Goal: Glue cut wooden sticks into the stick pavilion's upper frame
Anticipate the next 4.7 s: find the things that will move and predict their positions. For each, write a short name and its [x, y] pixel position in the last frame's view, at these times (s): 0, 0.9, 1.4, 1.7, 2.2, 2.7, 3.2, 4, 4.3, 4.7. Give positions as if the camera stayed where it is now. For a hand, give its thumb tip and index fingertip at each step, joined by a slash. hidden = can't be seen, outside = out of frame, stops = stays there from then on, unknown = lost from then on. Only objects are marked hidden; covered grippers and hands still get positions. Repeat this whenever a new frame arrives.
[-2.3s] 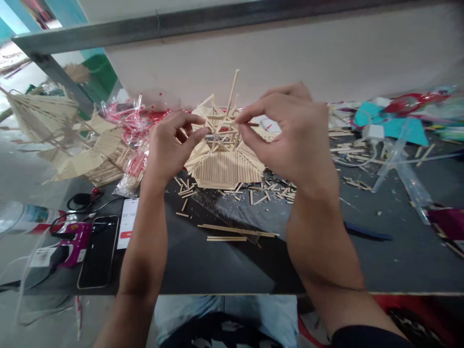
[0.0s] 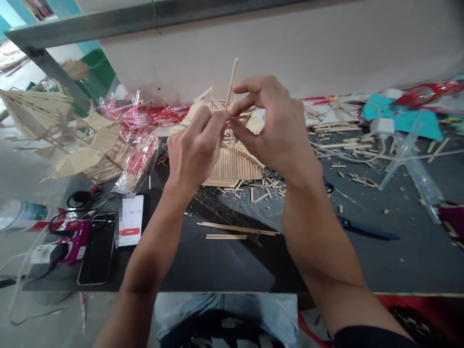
short cut wooden stick: [228, 116] [237, 116] [238, 115] [237, 116] [237, 116] [236, 116] [236, 115] [232, 119] [228, 119] [225, 121]
left hand: [222, 124]/[229, 123] [226, 122]/[230, 122] [223, 122]/[230, 121] [221, 123]/[227, 121] [220, 124]/[227, 122] [218, 124]/[227, 121] [221, 124]/[228, 120] [220, 125]/[227, 120] [217, 128]/[220, 116] [212, 128]/[210, 117]
right hand: [232, 122]/[229, 101] [246, 128]/[247, 111] [240, 128]/[249, 110] [240, 127]/[248, 112] [243, 130]/[246, 111] [243, 128]/[242, 117] [240, 125]/[243, 119] [236, 126]/[236, 125] stops

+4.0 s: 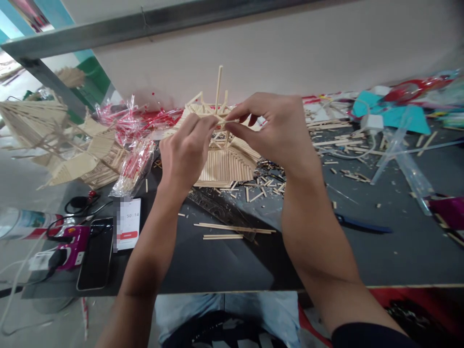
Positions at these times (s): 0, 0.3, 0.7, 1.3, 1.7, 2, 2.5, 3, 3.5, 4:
short cut wooden stick: [222, 122] [218, 122] [216, 124] stops
left hand: [210, 128]/[217, 123] [208, 131]/[211, 120] [203, 131]/[202, 120] [201, 126]/[203, 125] [204, 129]/[204, 124] [204, 130]/[204, 126] [205, 130]/[206, 128] [204, 128]/[205, 127] [202, 131]/[203, 128] [196, 129]/[197, 126]

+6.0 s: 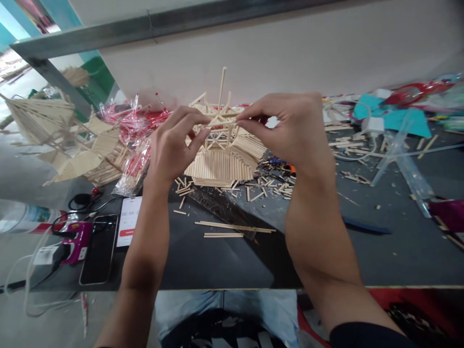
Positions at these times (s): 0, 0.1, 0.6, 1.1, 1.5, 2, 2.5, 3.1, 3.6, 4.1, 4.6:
left hand: [206, 130]/[210, 124] [206, 131]/[211, 124] [205, 129]/[210, 128] [206, 129]/[209, 127] [205, 129]/[208, 126] [204, 132]/[209, 125] [172, 117]/[172, 120] [178, 138]/[178, 138] [151, 141]/[159, 141] [156, 134]/[163, 136] [204, 132]/[207, 127]
right hand: [238, 123]/[235, 127] [239, 124]/[235, 128] [240, 125]/[235, 126] [260, 108]/[259, 114] [269, 102]/[267, 119] [260, 121]/[263, 121] [287, 93]/[289, 123] [276, 125]/[273, 122] [288, 123]/[281, 122] [285, 113]/[273, 119] [231, 133]/[227, 126]

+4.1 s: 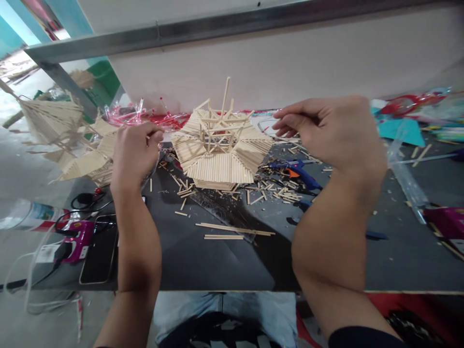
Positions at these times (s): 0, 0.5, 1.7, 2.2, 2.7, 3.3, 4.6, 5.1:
left hand: [161, 136]/[168, 138] [207, 136]/[210, 131] [191, 136]/[196, 137] [201, 137]/[205, 133] [201, 137]/[207, 129] [201, 137]/[208, 131] [191, 132]/[192, 128] [164, 164]/[166, 166]
right hand: [285, 120]/[274, 125] [233, 137]/[229, 130] [237, 132]/[233, 132] [237, 133]/[234, 130] [239, 134]/[235, 126] [239, 133]/[236, 130] [255, 126]/[250, 125] [274, 121]/[282, 122]

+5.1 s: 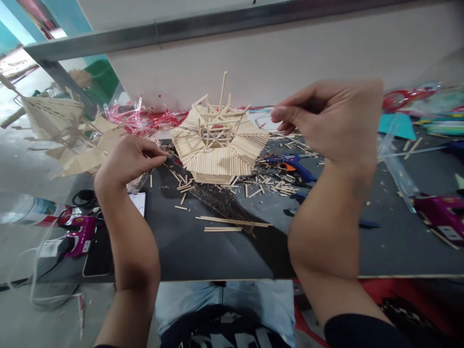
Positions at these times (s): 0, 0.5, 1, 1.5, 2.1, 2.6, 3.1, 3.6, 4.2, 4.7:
left hand: [165, 158]/[167, 160] [163, 155]/[159, 161] [166, 163]/[158, 168] [166, 170]/[166, 164] [174, 161]/[173, 154] [178, 157]/[177, 155] [178, 150]/[174, 159] [181, 154]/[176, 160] [193, 161]/[184, 162] [189, 153]/[188, 148]
right hand: [270, 114]/[277, 114] [284, 102]/[284, 105] [274, 121]/[283, 118] unknown

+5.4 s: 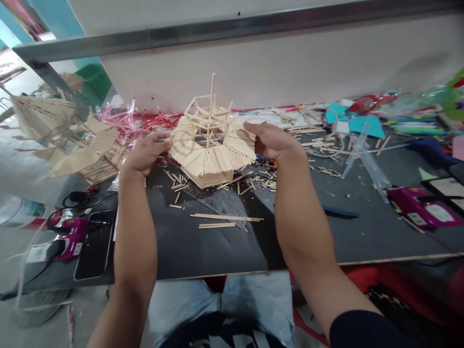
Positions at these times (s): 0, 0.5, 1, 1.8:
left hand: [173, 146]/[173, 137] [175, 142]/[168, 135] [199, 131]/[202, 121] [199, 125]/[212, 124]

